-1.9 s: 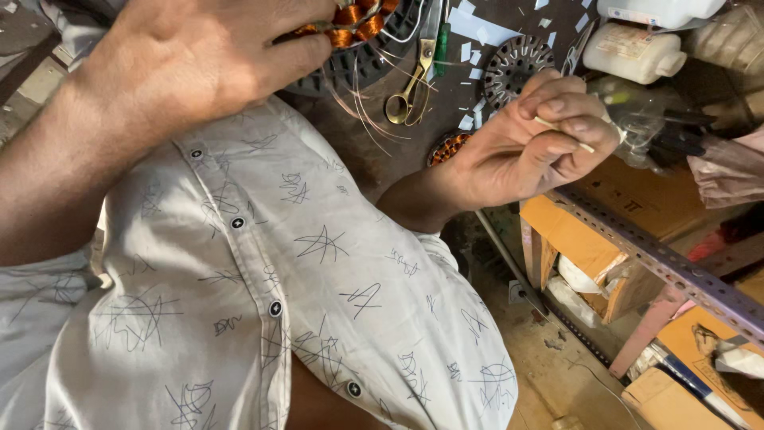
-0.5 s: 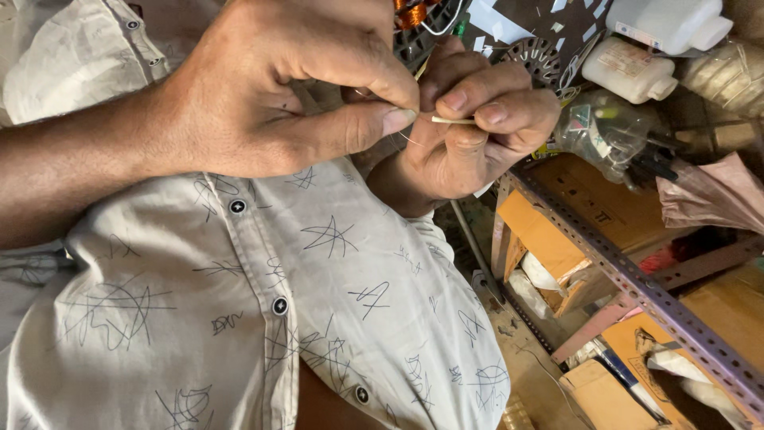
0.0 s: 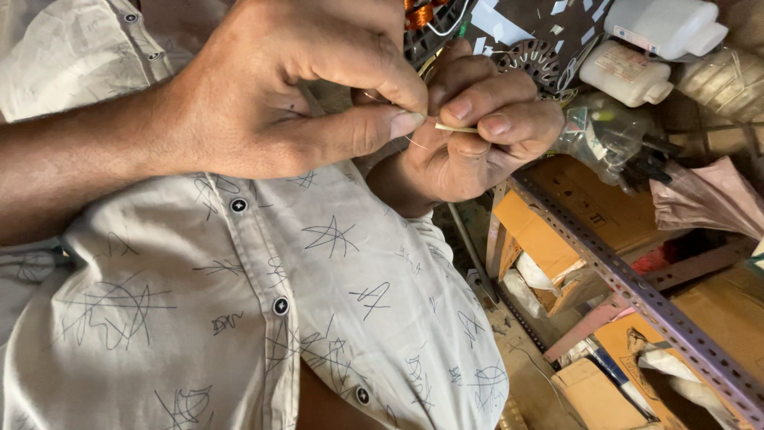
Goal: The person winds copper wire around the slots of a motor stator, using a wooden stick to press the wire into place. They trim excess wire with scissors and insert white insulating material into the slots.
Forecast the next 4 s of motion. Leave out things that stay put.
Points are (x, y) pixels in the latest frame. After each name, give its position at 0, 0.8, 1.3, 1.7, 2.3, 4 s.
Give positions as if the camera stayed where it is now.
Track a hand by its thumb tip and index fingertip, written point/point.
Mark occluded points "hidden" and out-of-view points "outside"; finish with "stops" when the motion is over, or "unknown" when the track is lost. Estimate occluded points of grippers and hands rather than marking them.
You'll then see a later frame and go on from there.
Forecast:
large copper-wound motor stator: (418, 12) (418, 12) (418, 12) (396, 7) outside outside
thin cream stick-like sleeve: (458, 129) (455, 104) (439, 80) (397, 55) hidden hidden
left hand: (406, 129)/(412, 116) (387, 124)/(391, 73) (373, 64)/(382, 61) (340, 59)/(347, 43) (296, 40)/(261, 19) (291, 47)/(339, 38)
right hand: (465, 153)/(489, 126) (443, 118)/(460, 91) (412, 90)/(439, 68) (441, 127)/(435, 94) (224, 166)/(255, 108) (419, 11)/(428, 0)

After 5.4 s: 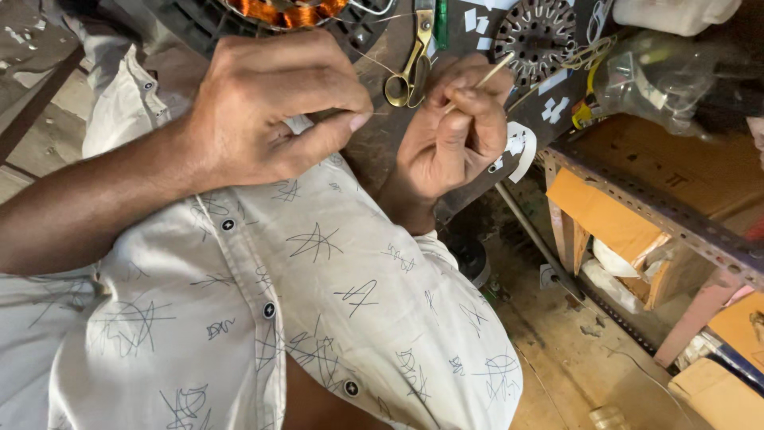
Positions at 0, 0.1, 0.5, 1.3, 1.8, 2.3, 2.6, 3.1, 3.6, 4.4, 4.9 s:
large copper-wound motor stator: (286, 10) (286, 10) (286, 10) (286, 10) (286, 10) (286, 10) (298, 8) (317, 5) (336, 2) outside outside
thin cream stick-like sleeve: (481, 81) (444, 101) (421, 107) (416, 123) (414, 115) (416, 96) (428, 86) (416, 73) (382, 74) hidden hidden
left hand: (360, 116)/(360, 109) (354, 118)/(358, 110) (356, 121)/(361, 109) (375, 119)/(372, 105) (361, 105)/(358, 91) (342, 69)/(352, 50) (327, 55)/(348, 38) (326, 54)/(353, 29) (328, 59)/(346, 38) (289, 89)/(303, 77) (223, 36)/outside
right hand: (452, 115)/(467, 94) (427, 119)/(487, 77) (412, 118)/(452, 84) (429, 130)/(450, 112) (421, 128)/(429, 108) (423, 102)/(432, 91) (431, 93)/(438, 81) (415, 72)/(425, 64) (435, 116)/(423, 99) (364, 160)/(370, 114) unknown

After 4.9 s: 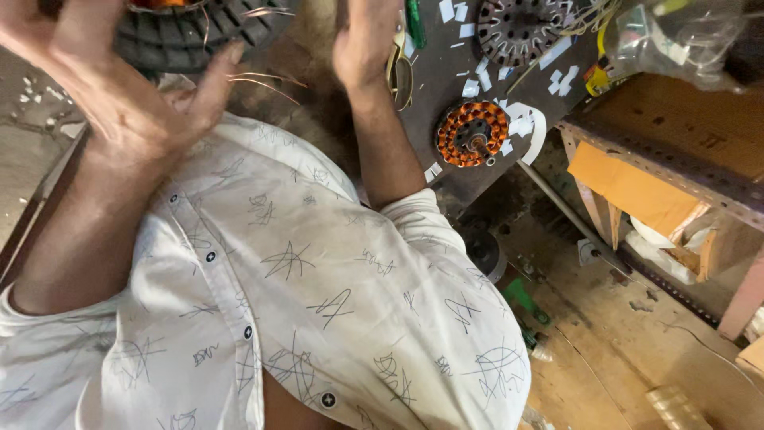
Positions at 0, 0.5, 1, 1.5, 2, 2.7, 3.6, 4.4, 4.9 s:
large copper-wound motor stator: (161, 4) (161, 4) (161, 4) hidden hidden hidden hidden outside outside
thin cream stick-like sleeve: hidden hidden outside (429, 69) (390, 58) (404, 67) (372, 58) (327, 62) hidden
left hand: (209, 72)/(133, 7) (237, 61)/(242, 54) (289, 95)/(300, 90) (311, 85)/(306, 89) (313, 90)/(306, 95) (322, 97)/(314, 105) (282, 60)/(293, 51) (271, 62)/(285, 35) (251, 87)/(212, 66)

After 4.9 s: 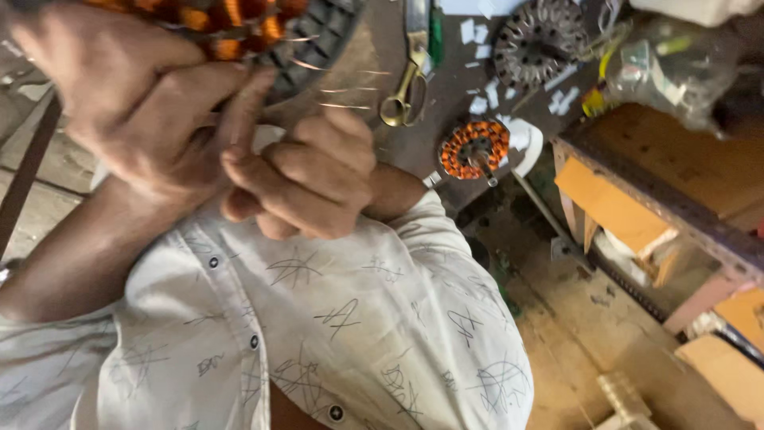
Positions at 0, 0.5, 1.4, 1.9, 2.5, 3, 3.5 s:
large copper-wound motor stator: (209, 18) (224, 24) stops
small white insulating piece: hidden hidden hidden hidden hidden (154, 135) (234, 125)
right hand: (225, 224)/(229, 159) (408, 71)/(405, 46) (434, 49)/(444, 52) (194, 114)/(188, 109) (158, 317)/(115, 356) (181, 170)/(159, 165) (253, 121)/(263, 114)

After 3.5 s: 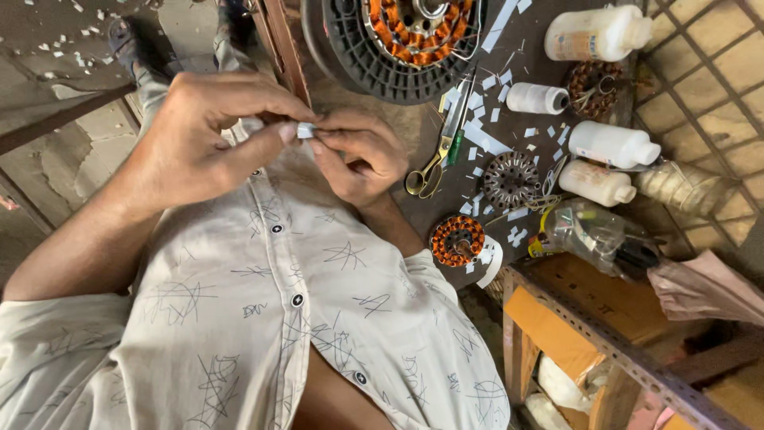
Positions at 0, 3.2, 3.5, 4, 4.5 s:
large copper-wound motor stator: (420, 21) (369, 26) (320, 28) (317, 17) (257, 13)
left hand: (286, 134)/(302, 119) (309, 97)/(301, 16) (282, 87)/(287, 60) (282, 84)/(281, 46) (214, 83)/(205, 52)
right hand: (311, 142)/(325, 137) (385, 123)/(392, 107) (471, 153)/(476, 152) unknown

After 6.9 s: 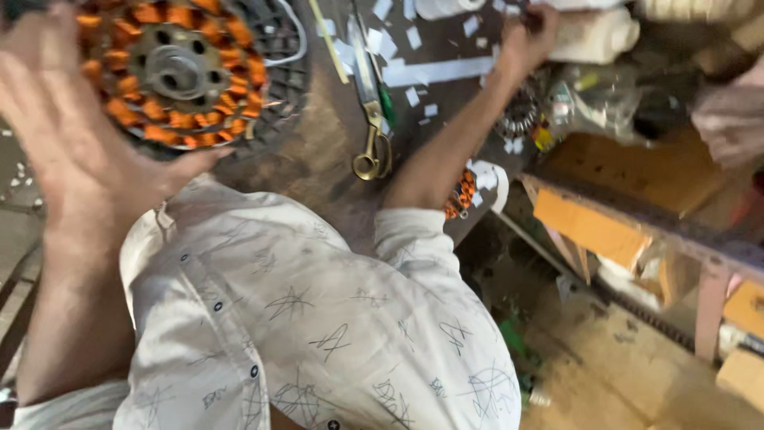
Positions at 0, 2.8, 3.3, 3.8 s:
large copper-wound motor stator: (171, 72) (310, 34) outside (304, 6)
right hand: outside (367, 59)/(371, 10) (362, 33)/outside (364, 47)/(368, 13)

